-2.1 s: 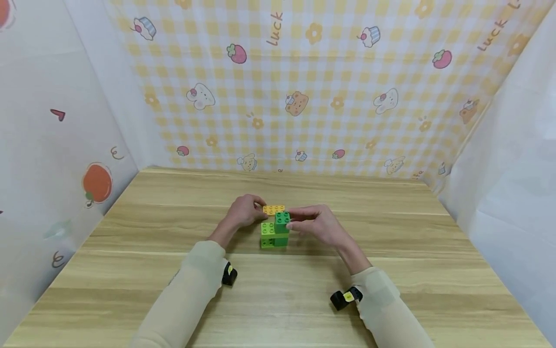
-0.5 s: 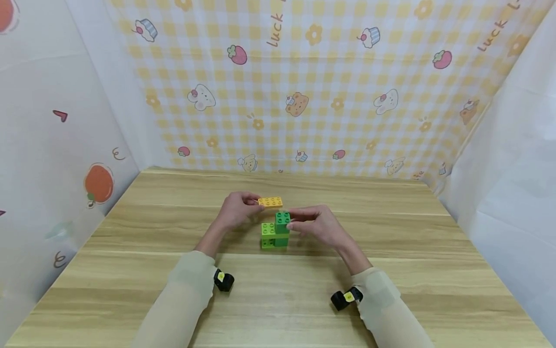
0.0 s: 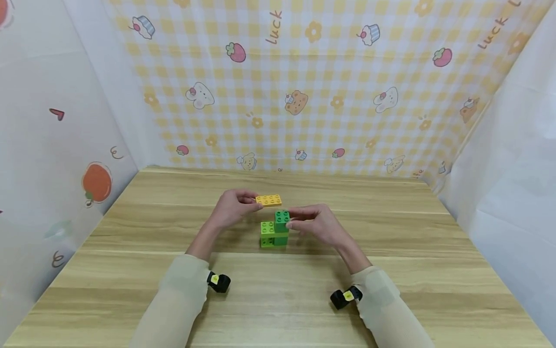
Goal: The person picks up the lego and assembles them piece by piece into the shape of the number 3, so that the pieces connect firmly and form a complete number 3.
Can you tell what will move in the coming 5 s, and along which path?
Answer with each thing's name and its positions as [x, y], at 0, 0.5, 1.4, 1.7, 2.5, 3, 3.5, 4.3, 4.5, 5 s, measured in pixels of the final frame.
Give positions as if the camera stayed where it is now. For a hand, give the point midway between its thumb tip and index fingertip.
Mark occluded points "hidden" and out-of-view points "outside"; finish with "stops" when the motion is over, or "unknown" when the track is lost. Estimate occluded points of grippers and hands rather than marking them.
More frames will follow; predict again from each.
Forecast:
yellow flat lego plate: [268, 200] [269, 202] [270, 202] [271, 204] [273, 209] stops
left hand: [257, 204] [256, 205] [257, 207] [257, 209] [257, 213] [259, 216] stops

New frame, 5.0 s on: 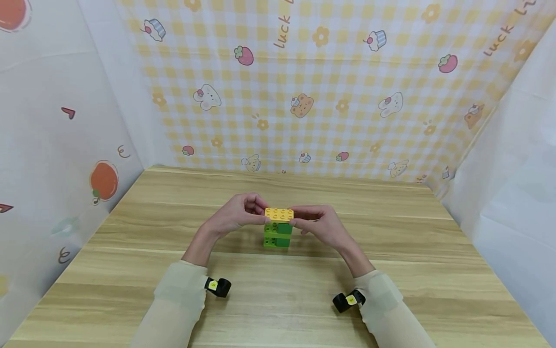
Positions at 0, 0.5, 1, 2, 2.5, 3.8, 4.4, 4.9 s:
yellow flat lego plate: [279, 215] [279, 215] [280, 216] [279, 216] [279, 216] [281, 206] [282, 199] [281, 201]

